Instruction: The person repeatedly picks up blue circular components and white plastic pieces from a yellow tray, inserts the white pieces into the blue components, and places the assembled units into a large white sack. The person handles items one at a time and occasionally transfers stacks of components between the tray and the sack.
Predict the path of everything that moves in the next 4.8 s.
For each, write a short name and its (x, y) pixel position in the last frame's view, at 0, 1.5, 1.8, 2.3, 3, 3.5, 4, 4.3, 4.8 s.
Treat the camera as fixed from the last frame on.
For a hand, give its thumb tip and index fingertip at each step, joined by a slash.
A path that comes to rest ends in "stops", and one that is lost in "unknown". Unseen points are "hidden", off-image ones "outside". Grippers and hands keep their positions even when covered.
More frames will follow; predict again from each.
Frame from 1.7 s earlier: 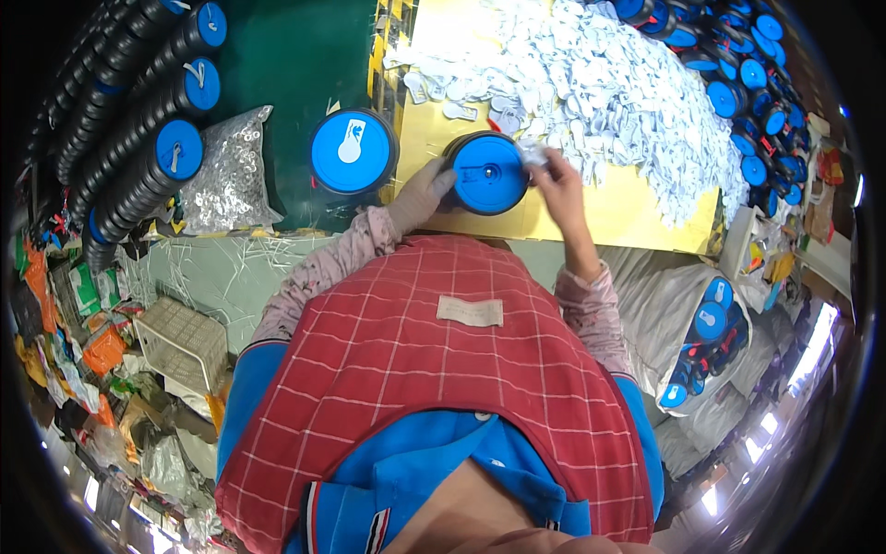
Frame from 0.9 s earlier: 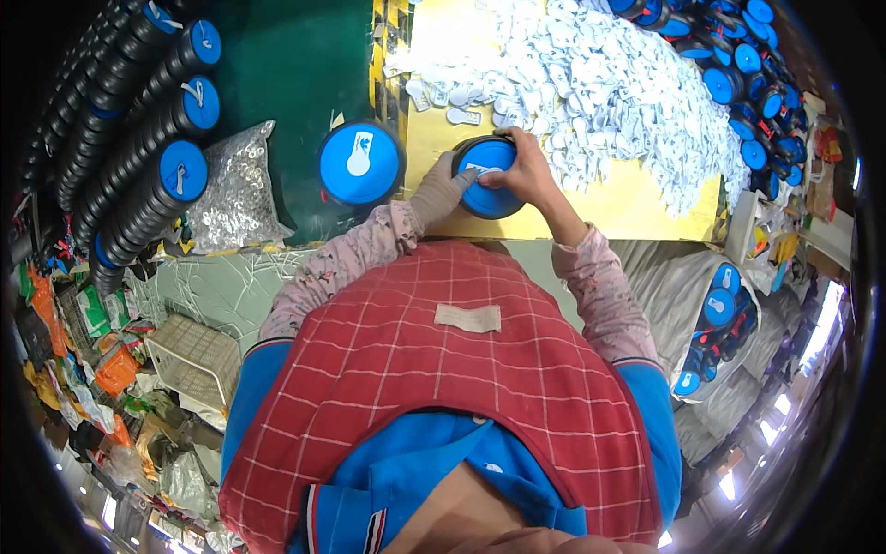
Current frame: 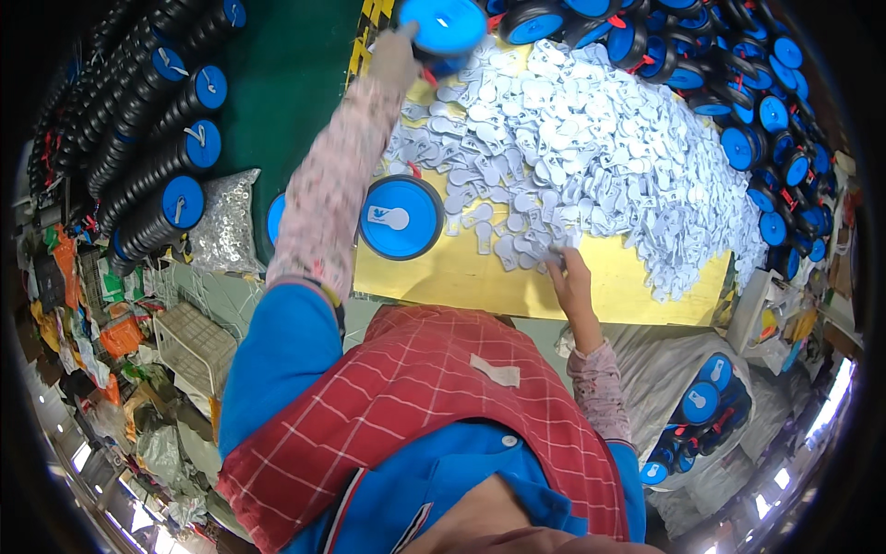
blue and black double wheel: (442, 28) (476, 276) (474, 283) (470, 258) (474, 278) (447, 272) (417, 278) stops
blue and black double wheel: hidden hidden hidden hidden hidden hidden (602, 24) (519, 291) (523, 290)
white plastic insert: (559, 253) (470, 274) (470, 288) hidden hidden hidden hidden hidden hidden
white plastic insert: hidden hidden hidden (566, 214) (467, 272) (444, 272) (400, 279) (406, 284) (406, 284)
left hand: (424, 45)/(420, 41) (463, 278)/(457, 258) (460, 296)/(452, 270) (436, 300)/(437, 285) (459, 269)/(459, 255) (426, 273)/(422, 252) (449, 289)/(426, 263) (497, 295)/(490, 273) (510, 272)/(499, 258)
right hand: (551, 262)/(555, 250) (469, 285)/(490, 235) (497, 253)/(501, 234) (555, 223)/(559, 205) (469, 288)/(472, 274) (499, 183)/(512, 163) (606, 34)/(620, 21) (557, 296)/(550, 274) (547, 246)/(554, 231)

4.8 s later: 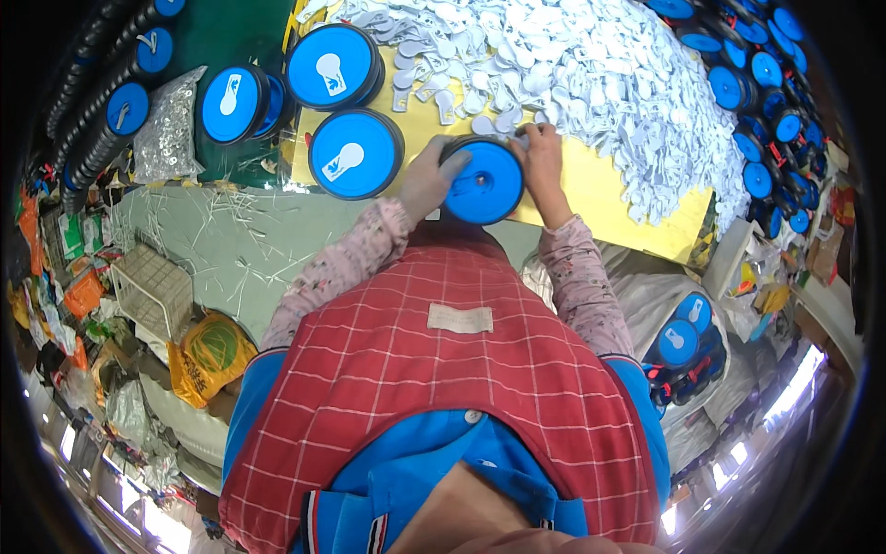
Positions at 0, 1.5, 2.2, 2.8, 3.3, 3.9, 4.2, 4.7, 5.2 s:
blue and black double wheel: (480, 180) (475, 161) (478, 160) (483, 168) (465, 161) (477, 162) (480, 161) (475, 167) (465, 172)
white plastic insert: (523, 137) (465, 157) (471, 165) (476, 173) hidden hidden hidden hidden hidden
white plastic insert: hidden hidden hidden hidden hidden hidden (578, 151) (475, 159) (456, 180)
left hand: (465, 157)/(454, 145) (458, 155)/(454, 147) (456, 165)/(444, 161) (463, 180)/(454, 158) (433, 199)/(437, 179) (454, 138)/(442, 125) (440, 145)/(455, 148) (461, 154)/(456, 144) (298, 169)/(308, 154)
right hand: (510, 144)/(520, 128) (465, 166)/(480, 111) (461, 169)/(456, 113) (507, 162)/(512, 133) (556, 166)/(565, 154) (563, 164)/(571, 160) (560, 157)/(575, 150) (471, 165)/(485, 132) (411, 133)/(421, 123)

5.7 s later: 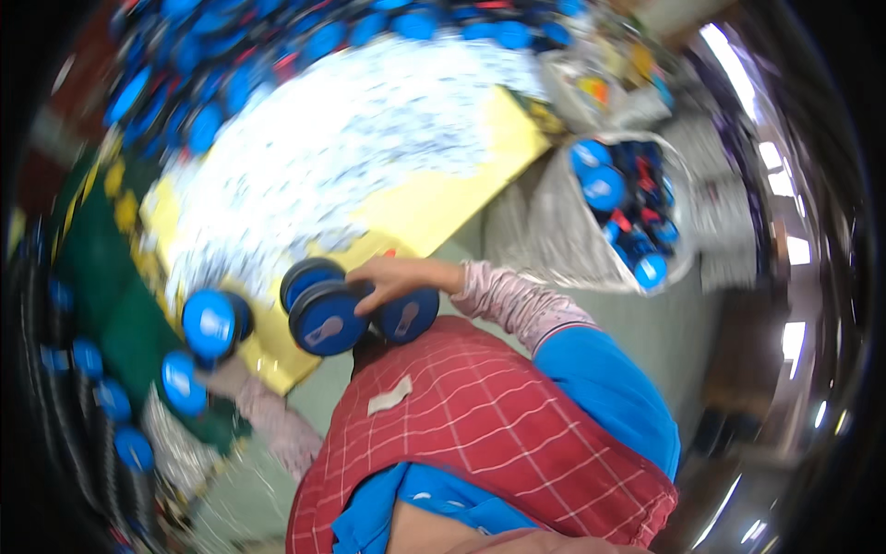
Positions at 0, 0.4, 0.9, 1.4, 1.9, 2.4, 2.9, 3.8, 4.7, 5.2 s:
blue and black double wheel: (183, 384) (191, 345) (568, 56) (685, 178) (666, 181) (666, 181) (666, 181) hidden hidden hidden
blue and black double wheel: (215, 323) (256, 312) (570, 137) (686, 225) (664, 224) (664, 224) (664, 224) hidden hidden hidden
blue and black double wheel: (323, 309) (611, 222) (644, 226) (642, 207) (650, 208) (650, 208) (650, 208) hidden hidden hidden
blue and black double wheel: (406, 313) (590, 281) (638, 273) (632, 261) (640, 266) (640, 266) (640, 266) hidden hidden hidden
large white sack: (595, 215) (595, 215) (595, 215) (595, 215) (595, 215) (626, 215) (646, 212) (671, 202) (632, 216) (626, 205)
white plastic insert: (209, 324) (247, 298) (575, 140) (635, 198) (661, 229) (661, 229) (661, 229) hidden hidden hidden
left hand: (200, 353)/(191, 341) (220, 307)/(199, 300) (571, 103)/(560, 78) (679, 216)/(683, 211) (645, 128)/(644, 122) (530, 162)/(524, 157) (561, 154)/(562, 162) (610, 132)/(604, 136) (602, 145)/(598, 150) (620, 143)/(613, 121)
right hand: (361, 315)/(350, 291) (591, 271)/(603, 251) (636, 260)/(645, 246) (638, 244)/(643, 227) (669, 275)/(675, 275) (625, 328)/(611, 331) (634, 321)/(628, 329) (678, 296)/(668, 295) (664, 310)/(657, 321) (612, 215)/(621, 182)

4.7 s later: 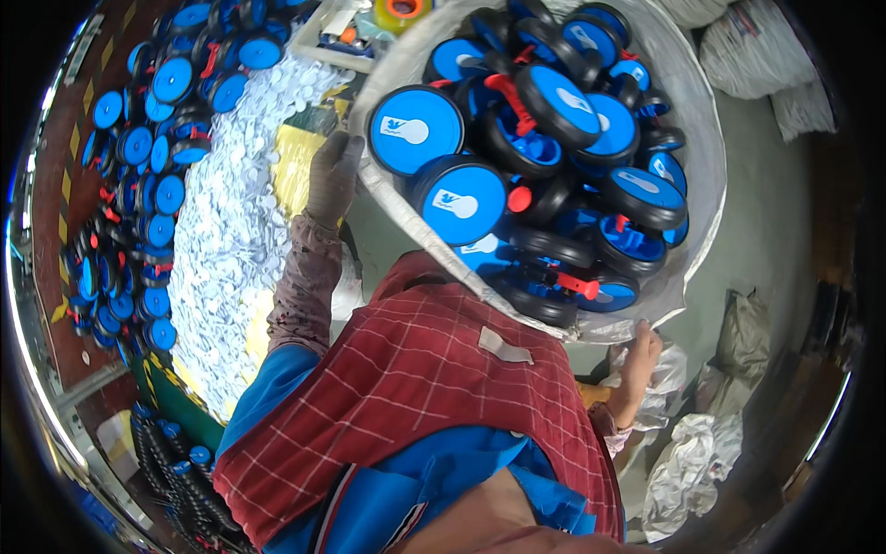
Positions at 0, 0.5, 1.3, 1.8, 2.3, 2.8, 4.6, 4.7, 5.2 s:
large white sack: (543, 166) (249, 374) stops
blue and black double wheel: hidden hidden hidden hidden hidden hidden (118, 347) (112, 342) (124, 313)
left hand: (360, 141)/(361, 153) (405, 92)/(375, 65) (311, 138)/(309, 123) (332, 383)/(330, 375) (260, 424)/(260, 419) (134, 369)/(133, 367) (121, 365)/(126, 351) (118, 350)/(120, 337) (143, 334)/(137, 324)
right hand: (646, 320)/(631, 340) (432, 246)/(411, 190) (447, 186)/(426, 147) (322, 335)/(308, 328) (235, 350)/(226, 343) (119, 292)/(110, 300) (118, 290)/(114, 294) (129, 283)/(126, 288) (102, 272)/(96, 271)

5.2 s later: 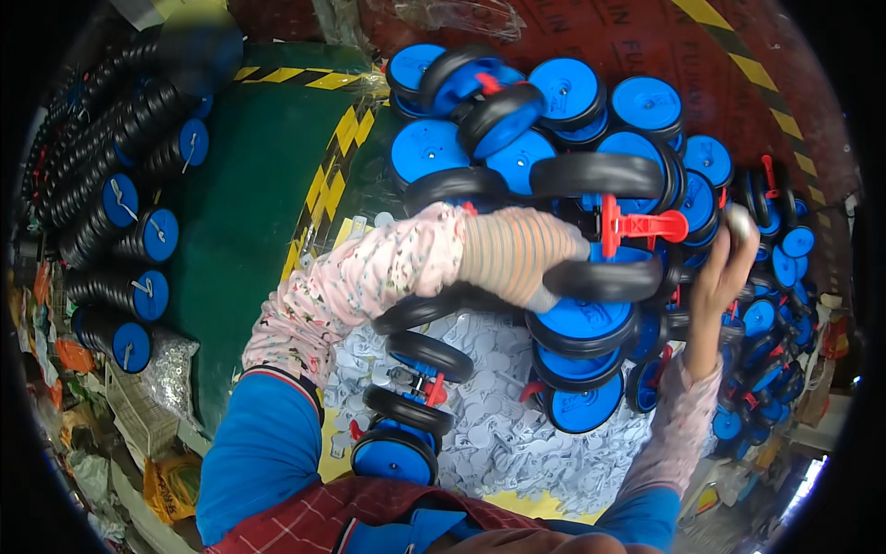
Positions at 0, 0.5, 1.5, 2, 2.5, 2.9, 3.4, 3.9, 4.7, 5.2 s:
blue and black double wheel: hidden hidden (298, 179) (427, 350) (457, 446) (374, 553) (431, 549) outside (503, 525) (509, 532)
blue and black double wheel: hidden hidden (675, 436) (625, 399) (484, 531) outside stops
blue and black double wheel: (581, 325) (511, 344) hidden hidden hidden hidden hidden hidden hidden hidden
blue and black double wheel: (599, 226) (426, 283) hidden hidden hidden hidden hidden hidden hidden hidden
blue and black double wheel: (480, 100) (415, 150) hidden hidden hidden hidden hidden hidden hidden hidden
white plastic insert: hidden hidden hidden hidden hidden hidden hidden hidden (553, 504) (512, 536)
left hand: (540, 296)/(560, 265) (389, 149)/(391, 114) (283, 226)/(317, 207) (402, 401)/(413, 356) (431, 486)/(415, 423) outside/(335, 525) (413, 550)/(417, 529) (417, 553)/(422, 532) (488, 523)/(480, 501) (508, 524)/(505, 511)
right hand: (710, 220)/(720, 201) (450, 131)/(445, 88) (658, 439)/(659, 423) (612, 407)/(609, 398) (498, 483)/(534, 469) (540, 477)/(552, 460) (498, 504)/(510, 497) (528, 483)/(539, 474) (544, 506)/(558, 500) (507, 536)/(533, 531)

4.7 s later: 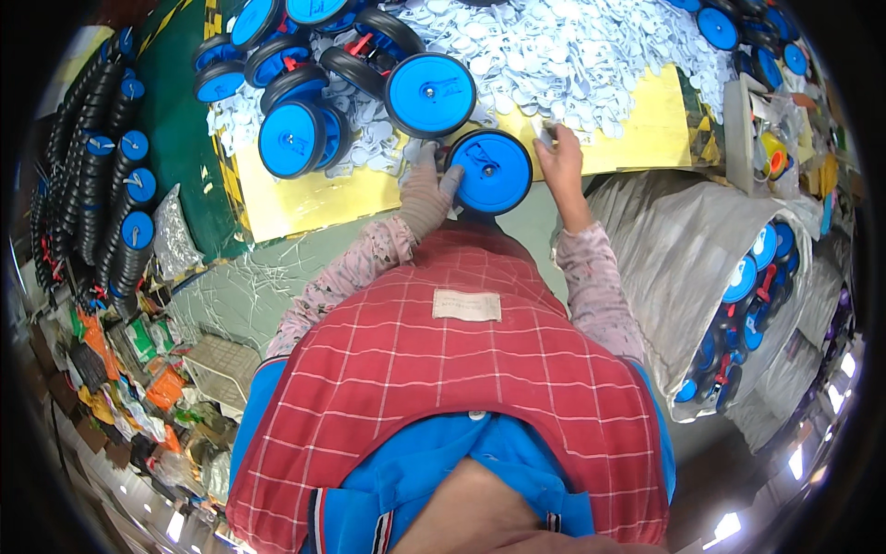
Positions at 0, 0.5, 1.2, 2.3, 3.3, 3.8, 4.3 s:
blue and black double wheel: (489, 172) (496, 173) (529, 141) (526, 148) hidden hidden hidden
blue and black double wheel: (429, 96) (429, 96) (429, 96) (429, 96) (451, 94) (498, 136) (503, 134)
white plastic insert: (545, 136) (496, 167) hidden hidden hidden hidden hidden
white plastic insert: hidden hidden (576, 142) (510, 141) hidden hidden hidden
white plastic insert: hidden hidden hidden hidden (575, 118) (532, 137) (519, 150)
left hand: (459, 165)/(441, 148) (485, 158)/(487, 159) (492, 192)/(510, 174) (514, 143)/(516, 132) (393, 100)/(403, 95) (468, 124)/(458, 119) (499, 108)/(485, 90)
right hand: (537, 143)/(548, 129) (492, 175)/(514, 146) (571, 145)/(579, 135) (514, 150)/(534, 108) (583, 124)/(584, 111) (548, 141)/(545, 127) (526, 166)/(525, 144)

